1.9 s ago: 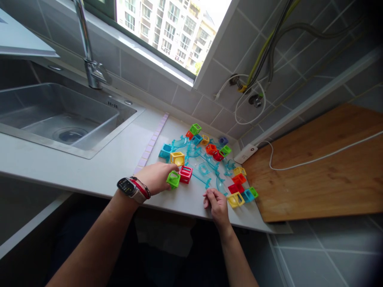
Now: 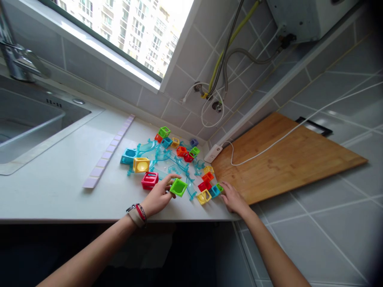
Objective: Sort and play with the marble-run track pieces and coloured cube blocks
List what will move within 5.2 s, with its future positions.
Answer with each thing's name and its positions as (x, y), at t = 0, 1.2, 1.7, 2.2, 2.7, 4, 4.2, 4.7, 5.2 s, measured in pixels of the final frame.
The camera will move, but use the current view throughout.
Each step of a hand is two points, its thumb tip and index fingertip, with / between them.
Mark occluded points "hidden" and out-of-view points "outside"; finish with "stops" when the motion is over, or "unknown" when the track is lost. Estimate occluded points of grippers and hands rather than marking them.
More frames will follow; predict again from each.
green cube block: (178, 188) (177, 194) (176, 196) (178, 199) (176, 191) (172, 182) stops
green cube block: (220, 187) (217, 196) (213, 196) (211, 195) (210, 200) (197, 200) (196, 200) (197, 195) (197, 195)
left hand: (176, 192)/(181, 179) (171, 199)/(181, 189) (172, 201)/(183, 190) (175, 207)/(186, 197) (176, 199)/(181, 191) (177, 186)/(176, 180) (178, 186)/(177, 181) (180, 187)/(178, 184) (180, 188)/(178, 185)
right hand: (224, 195)/(219, 184) (210, 198)/(212, 190) (208, 196)/(210, 186) (208, 196)/(208, 193) (218, 196)/(209, 190) (205, 197)/(200, 190) stops

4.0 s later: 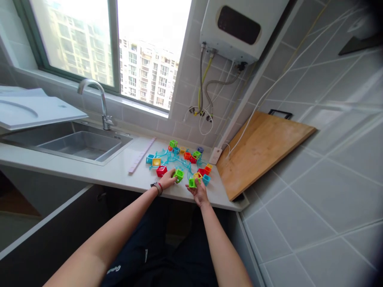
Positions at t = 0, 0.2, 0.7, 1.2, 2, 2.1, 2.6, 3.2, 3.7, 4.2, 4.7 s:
green cube block: (193, 183) (193, 184) (193, 180) (193, 180) (191, 182) (191, 182) (191, 183) (187, 183) (185, 185) stops
right hand: (196, 179)/(196, 177) (197, 178)/(195, 177) (198, 179)/(197, 178) (197, 179)/(196, 177) (187, 186)/(192, 180) (186, 186)/(191, 180) (184, 185)/(189, 179) (182, 188)/(187, 181) (180, 189)/(184, 182) (178, 187)/(182, 180) (185, 186)/(190, 178)

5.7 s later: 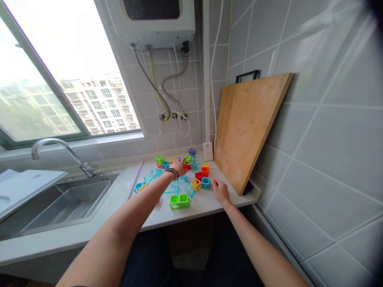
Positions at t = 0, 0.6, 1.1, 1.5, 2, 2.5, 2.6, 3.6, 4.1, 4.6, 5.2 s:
green cube block: (188, 160) (189, 159) (172, 189) (143, 249) (155, 261) (166, 245) (176, 222) (180, 195) (181, 195) (181, 197) (181, 199)
left hand: (188, 167)/(186, 162) (191, 160)/(188, 157) (176, 193)/(175, 187) (150, 252)/(147, 229) (158, 265)/(154, 250) (165, 278)/(150, 248) (163, 278)/(148, 248) outside outside/(175, 283) (181, 207)/(179, 191) (181, 207)/(179, 192)
right hand: (212, 179)/(212, 187) (211, 180)/(210, 187) (211, 181)/(211, 188) (210, 183)/(212, 191) (163, 267)/(158, 255) (173, 245)/(172, 233) (180, 225)/(181, 212) (182, 200)/(180, 197) (190, 194)/(191, 187) (183, 205)/(183, 194) (183, 206)/(184, 194)

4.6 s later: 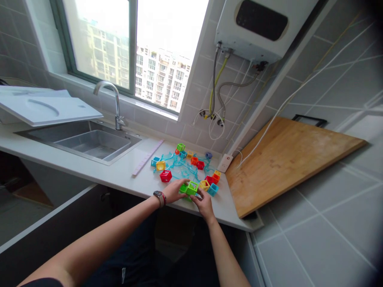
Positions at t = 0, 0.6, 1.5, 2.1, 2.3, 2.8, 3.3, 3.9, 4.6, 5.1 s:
green cube block: (181, 147) (181, 147) (181, 147) (181, 147) (180, 146) (178, 146) (179, 141) (174, 178) (183, 186) (183, 187)
left hand: (186, 196)/(191, 182) (187, 197)/(190, 182) (187, 190)/(188, 185) (180, 149)/(177, 145) (180, 148)/(178, 146) (178, 150)/(178, 144) (181, 143)/(179, 137) (175, 177)/(172, 176) (185, 181)/(185, 181) (182, 182)/(185, 182)

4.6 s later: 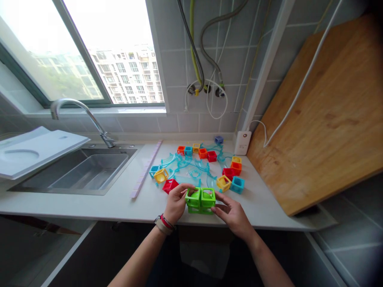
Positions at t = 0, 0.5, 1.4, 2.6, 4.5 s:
green cube block: (193, 208) (193, 208) (195, 207) (188, 206) (197, 137)
green cube block: (207, 209) (207, 209) (207, 208) (200, 208) (202, 138)
green cube block: (208, 198) (208, 198) (207, 198) (200, 194) (203, 132)
green cube block: (193, 198) (193, 198) (194, 198) (188, 191) (198, 130)
left hand: (194, 191)/(194, 189) (190, 192)/(194, 190) (197, 212)/(196, 194) (189, 197)/(187, 184) (200, 129)/(199, 129)
right hand: (213, 208)/(211, 192) (212, 209)/(210, 193) (212, 210)/(210, 192) (218, 200)/(215, 193) (190, 209)/(186, 209)

